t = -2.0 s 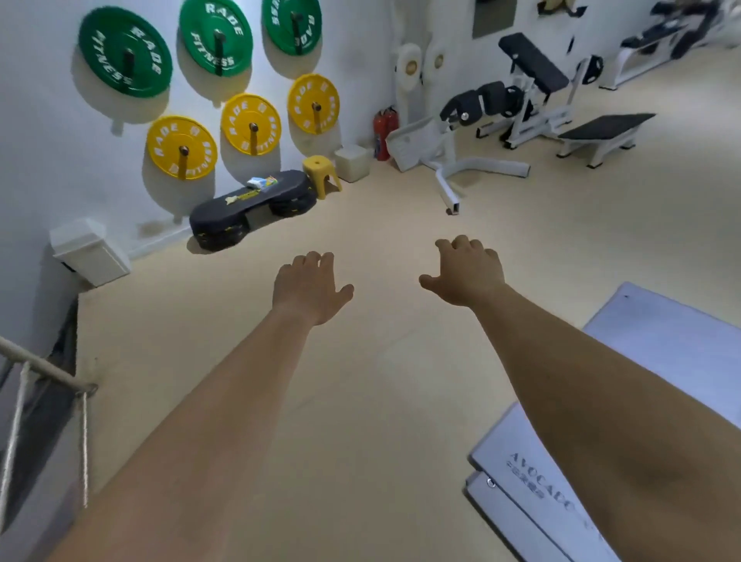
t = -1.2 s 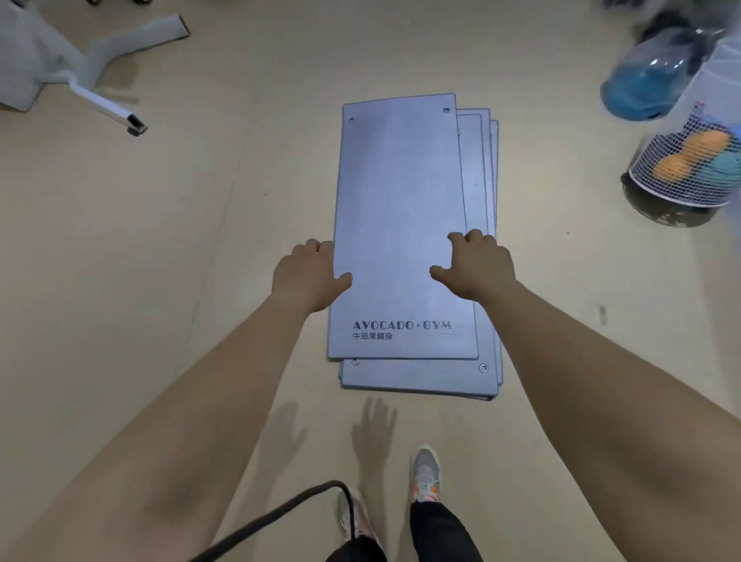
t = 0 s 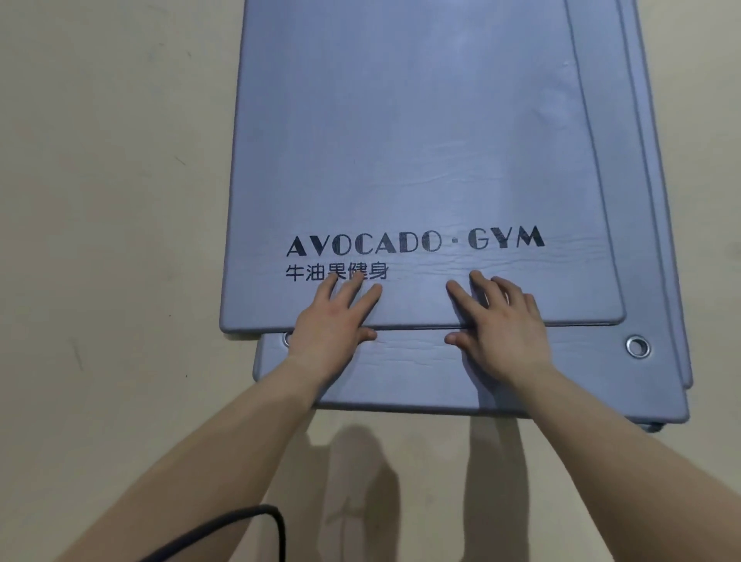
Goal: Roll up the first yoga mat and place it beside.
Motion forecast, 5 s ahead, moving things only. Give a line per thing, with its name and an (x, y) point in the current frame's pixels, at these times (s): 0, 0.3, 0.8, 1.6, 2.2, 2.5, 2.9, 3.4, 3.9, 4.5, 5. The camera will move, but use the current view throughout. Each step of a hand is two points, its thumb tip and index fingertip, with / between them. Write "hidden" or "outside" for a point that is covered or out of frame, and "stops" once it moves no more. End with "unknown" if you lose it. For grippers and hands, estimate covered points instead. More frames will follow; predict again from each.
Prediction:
blue-gray yoga mat with black underside: (411, 127) (433, 132) hidden (426, 203) (406, 181) (421, 168) (422, 170) (408, 150) (398, 160) (444, 145) (440, 160)
left hand: (376, 326)/(375, 278) (362, 317)/(361, 292) (357, 248)/(350, 261) (370, 316)/(358, 263) (369, 300)/(342, 272) (390, 308)/(360, 247) (375, 302)/(365, 223) (368, 326)/(375, 263) (390, 277)/(370, 194) (374, 332)/(382, 255) (384, 299)/(379, 229)
right hand: (450, 339)/(456, 289) (454, 324)/(463, 298) (501, 331)/(487, 273) (437, 313)/(464, 266) (454, 325)/(464, 275) (446, 295)/(453, 216) (455, 293)/(446, 210) (456, 332)/(454, 259) (452, 310)/(459, 205) (448, 341)/(453, 235) (447, 303)/(450, 214)

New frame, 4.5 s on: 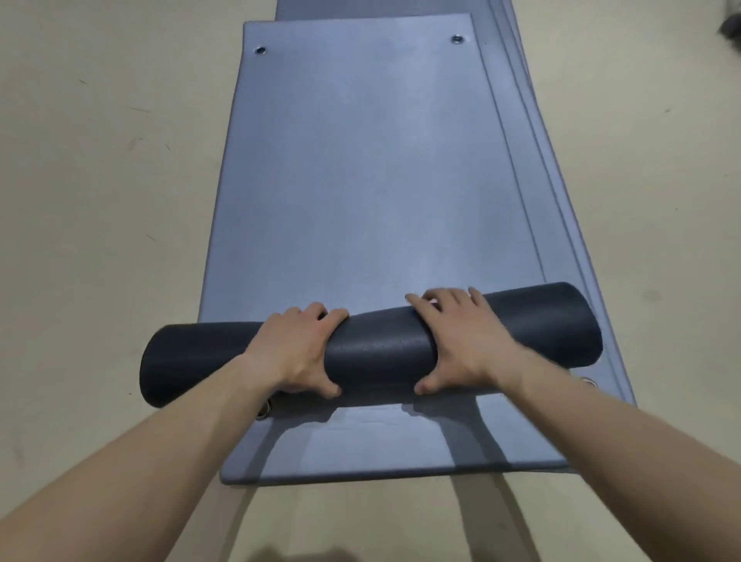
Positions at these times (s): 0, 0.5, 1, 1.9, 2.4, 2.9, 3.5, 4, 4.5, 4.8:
blue-gray yoga mat with black underside: (373, 238) (370, 235) (369, 239) (370, 234) (383, 261) (382, 241) (386, 228) (389, 275) (390, 258) (389, 240)
left hand: (342, 394)/(346, 318) (349, 360)/(342, 294) (334, 358)/(324, 292) (330, 347)/(313, 260) (332, 381)/(333, 306) (365, 330)/(353, 253) (356, 311)/(335, 224) (351, 376)/(345, 303) (362, 334)/(356, 262) (357, 312)/(334, 226)
right hand: (412, 396)/(409, 296) (408, 359)/(405, 277) (413, 350)/(410, 299) (414, 334)/(409, 254) (427, 384)/(426, 296) (423, 354)/(425, 260) (423, 313)/(423, 228) (427, 393)/(421, 293) (423, 350)/(429, 262) (412, 291)/(418, 213)

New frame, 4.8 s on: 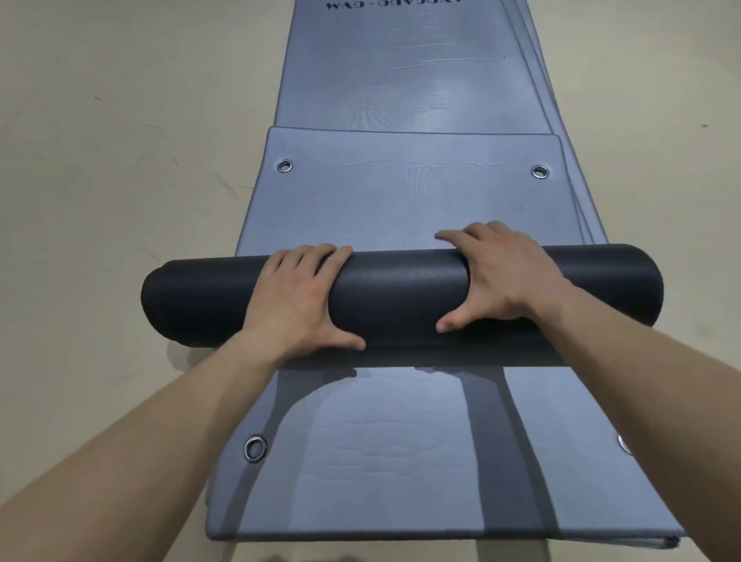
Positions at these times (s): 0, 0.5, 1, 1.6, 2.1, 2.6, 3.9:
blue-gray yoga mat with black underside: (403, 267) (406, 298) (405, 320) (408, 281) (409, 341) (420, 409) (413, 316)
left hand: (366, 348)/(343, 250) (377, 353)/(344, 290) (371, 350)/(342, 297) (383, 270)/(353, 247) (380, 334)/(341, 327) (390, 390)/(346, 391) (402, 280)/(357, 280)
right hand: (429, 327)/(436, 237) (438, 316)/(459, 274) (424, 320)/(447, 285) (410, 264)/(439, 256) (423, 334)/(458, 314) (433, 454)/(466, 386) (452, 292)/(500, 253)

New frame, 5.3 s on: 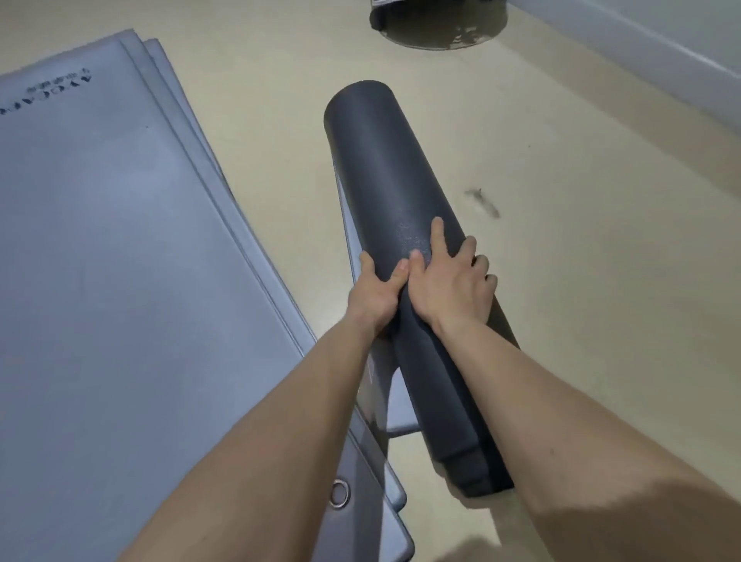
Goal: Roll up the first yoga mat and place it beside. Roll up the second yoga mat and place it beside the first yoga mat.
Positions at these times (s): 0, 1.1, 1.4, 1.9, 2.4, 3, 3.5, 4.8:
blue-gray yoga mat with black underside: (417, 284) (414, 62) (406, 43) (426, 76) (433, 106) (433, 108) (445, 87) (162, 390)
left hand: (409, 251)/(365, 244) (420, 142)/(418, 123) (401, 98)/(401, 83) (426, 150)/(427, 126) (424, 149)/(421, 125) (451, 181)/(446, 147) (468, 139)/(453, 101) (208, 418)/(190, 368)
right hand: (418, 248)/(442, 215) (430, 169)/(444, 174) (433, 180)/(449, 183) (434, 174)/(448, 174) (463, 269)/(499, 263) (468, 261)/(507, 247) (483, 196)/(515, 180) (223, 420)/(241, 366)

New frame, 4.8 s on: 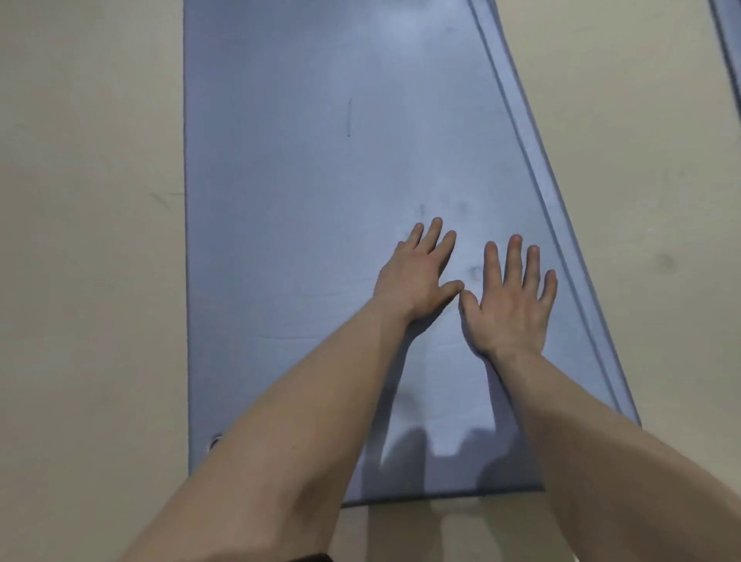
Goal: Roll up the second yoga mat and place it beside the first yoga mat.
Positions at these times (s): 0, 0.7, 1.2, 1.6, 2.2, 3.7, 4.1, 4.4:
blue-gray yoga mat with black underside: (359, 197) (325, 275) (335, 300) (330, 260) (347, 260) (350, 263) (345, 251) (341, 295)
left hand: (461, 280)/(450, 229) (366, 512)/(356, 409) (352, 505)/(355, 454) (311, 373)/(303, 370) (327, 426)/(304, 359) (333, 389)/(313, 367) (346, 400)/(322, 331) (342, 455)/(327, 398)
right hand: (470, 287)/(498, 245) (381, 497)/(404, 412) (427, 494)/(430, 439) (391, 387)/(417, 377) (393, 405)/(381, 345) (386, 340)/(411, 320) (413, 387)/(411, 319) (413, 458)/(422, 395)

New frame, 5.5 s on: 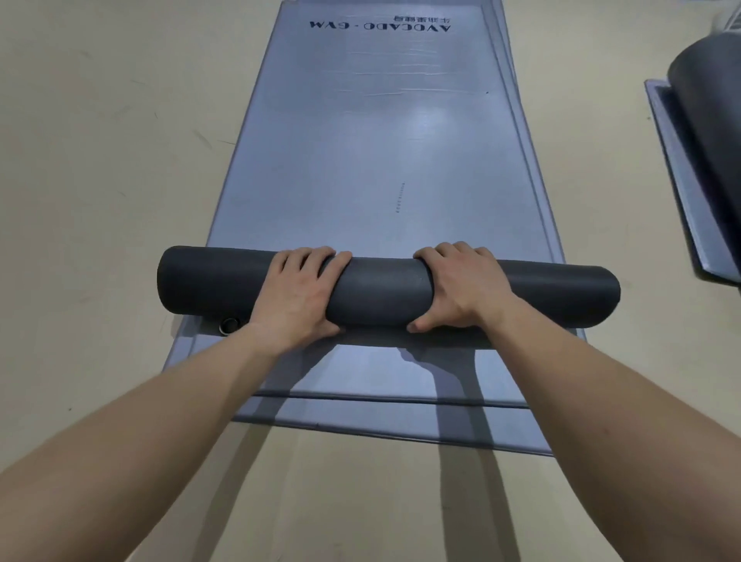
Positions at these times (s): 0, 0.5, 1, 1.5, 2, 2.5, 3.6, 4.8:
blue-gray yoga mat with black underside: (384, 203) (383, 219) (384, 208) (383, 226) (383, 236) (382, 228) (382, 227) (381, 219)
left hand: (341, 334)/(340, 258) (347, 350)/(341, 277) (353, 322)/(350, 249) (355, 336)/(354, 280) (358, 357)/(359, 292) (360, 338)/(362, 277) (347, 332)/(338, 259) (339, 321)/(332, 230)
right hand: (404, 327)/(415, 259) (407, 347)/(417, 288) (409, 329)/(409, 255) (419, 340)/(416, 297) (383, 338)/(394, 307) (410, 363)/(409, 279) (430, 325)/(432, 229) (401, 306)/(401, 233)

